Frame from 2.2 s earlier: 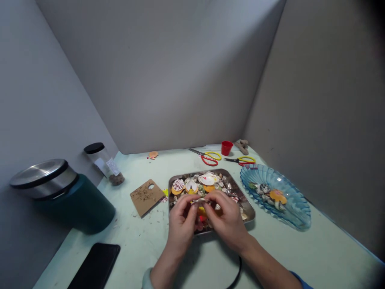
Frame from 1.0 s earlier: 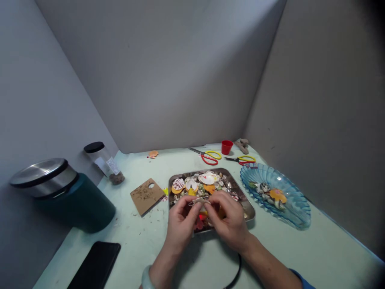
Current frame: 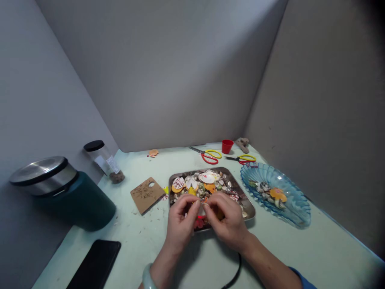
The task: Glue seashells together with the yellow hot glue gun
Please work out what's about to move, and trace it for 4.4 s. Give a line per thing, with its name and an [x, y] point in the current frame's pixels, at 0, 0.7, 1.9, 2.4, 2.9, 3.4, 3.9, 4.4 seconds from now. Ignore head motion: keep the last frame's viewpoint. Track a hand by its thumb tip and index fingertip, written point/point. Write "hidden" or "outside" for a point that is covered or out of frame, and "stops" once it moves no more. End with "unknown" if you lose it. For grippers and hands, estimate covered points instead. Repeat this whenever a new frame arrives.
white speckled seashell piece: [201, 208] [200, 208] [202, 209] [204, 205] [205, 205] [204, 205] [201, 202] [203, 200]
left hand: [199, 201]/[201, 204] [199, 198]/[198, 201] [202, 200]/[198, 203] [206, 205]/[201, 197] [209, 213]/[204, 198] [212, 217]/[202, 200] [201, 210]/[197, 199] [199, 201]/[193, 195]
right hand: [207, 205]/[208, 211] [207, 204]/[210, 215] [208, 204]/[211, 216] [211, 201]/[213, 211] [209, 200]/[209, 206] [209, 204]/[206, 202] [205, 207]/[206, 213] [210, 200]/[212, 210]

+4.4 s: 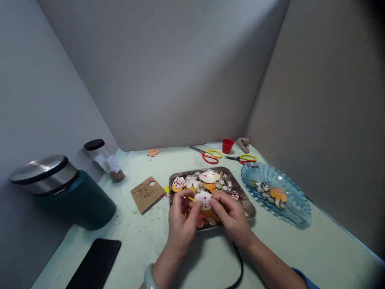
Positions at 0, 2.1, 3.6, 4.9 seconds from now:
white speckled seashell piece: [203, 200] [205, 206] stops
left hand: [200, 201]/[193, 195] [201, 203]/[203, 192] [202, 202]/[205, 203] [202, 203]/[205, 196]
right hand: [211, 200]/[213, 210] [211, 202]/[213, 201] [212, 203]/[210, 203] [209, 202]/[211, 206]

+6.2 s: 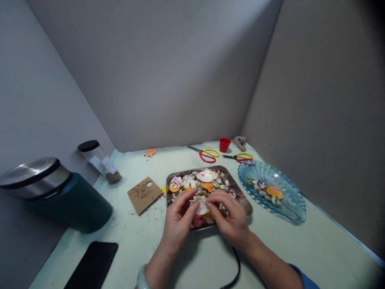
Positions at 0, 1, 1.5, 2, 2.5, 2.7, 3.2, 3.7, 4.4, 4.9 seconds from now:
yellow hot glue gun: hidden [208, 213] [208, 213] [208, 213] [208, 213] [208, 213] [196, 206] [202, 205] [212, 204] [211, 205]
white speckled seashell piece: [202, 207] [201, 208] [201, 208] [201, 208] [202, 208] [196, 205] [176, 194] [175, 193] [178, 194] [178, 196]
left hand: [199, 202]/[198, 190] [199, 201]/[198, 200] [199, 202]/[200, 197] [198, 202]/[200, 202] [200, 204]/[200, 200] [193, 198]/[194, 195] [174, 188]/[174, 185] [180, 190]/[180, 188] [183, 190]/[181, 189] [183, 190]/[177, 193]
right hand: [210, 204]/[207, 206] [207, 202]/[209, 208] [206, 202]/[209, 207] [207, 200]/[213, 209] [208, 200]/[212, 209] [205, 201]/[209, 208] [200, 211]/[197, 202] unknown

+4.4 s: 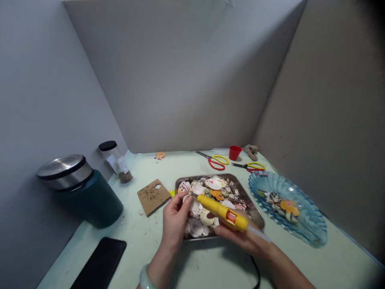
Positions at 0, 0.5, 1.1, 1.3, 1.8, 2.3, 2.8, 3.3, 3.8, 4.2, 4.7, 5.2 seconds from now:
left hand: [193, 195]/[190, 194] [194, 195]/[187, 198] [194, 195]/[188, 198] [191, 195]/[184, 197] [189, 194]/[182, 196] [190, 194]/[183, 196] [189, 194]/[182, 196] [192, 195]/[188, 197] [194, 196]/[189, 198] [192, 195]/[187, 196] [192, 195]/[186, 196] [186, 193]/[182, 194]
right hand: [215, 228]/[217, 229] [213, 228]/[216, 229] [214, 228]/[209, 223] [214, 226]/[210, 223] [213, 225]/[211, 223] [214, 225]/[212, 224] [214, 225]/[211, 222] [214, 224]/[212, 223] [213, 227]/[211, 225] [213, 227]/[212, 225] [213, 226]/[211, 225] [217, 223]/[212, 220]

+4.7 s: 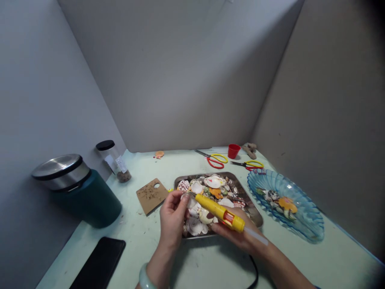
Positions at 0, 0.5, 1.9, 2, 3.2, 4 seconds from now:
yellow hot glue gun: [220, 212] [225, 209] [229, 204] [227, 204] [228, 201] [224, 203]
white speckled seashell piece: [186, 198] [186, 197] [204, 215] [204, 215] [206, 216] [202, 217]
left hand: [191, 194]/[185, 195] [185, 192]/[181, 193] [211, 206]/[205, 208] [211, 207]/[206, 208] stops
right hand: [212, 224]/[210, 223] [216, 222]/[211, 218] [216, 211]/[221, 219] [216, 212]/[220, 220] [214, 212]/[220, 219] [214, 215]/[217, 220]

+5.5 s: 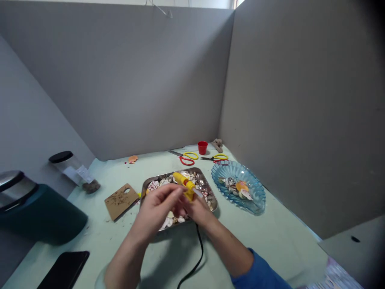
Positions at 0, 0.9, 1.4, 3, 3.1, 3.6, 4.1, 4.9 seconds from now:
yellow hot glue gun: [185, 184] [182, 186] [178, 190] [195, 181] [189, 183] [187, 185] stops
round cream seashell: hidden [175, 211] [175, 211] [170, 203] stops
left hand: [183, 190]/[188, 193] [161, 203]/[164, 203] [161, 207]/[164, 208] [167, 195]/[168, 199] [166, 193]/[168, 197] [168, 199]/[172, 198] [171, 200]/[171, 199] [168, 197]/[166, 209]
right hand: [174, 195]/[175, 198] [172, 198]/[174, 195] [169, 201]/[172, 199] [180, 190]/[182, 187] [176, 191]/[179, 187] [175, 191]/[177, 190] [175, 193]/[177, 193] [175, 194]/[178, 194]

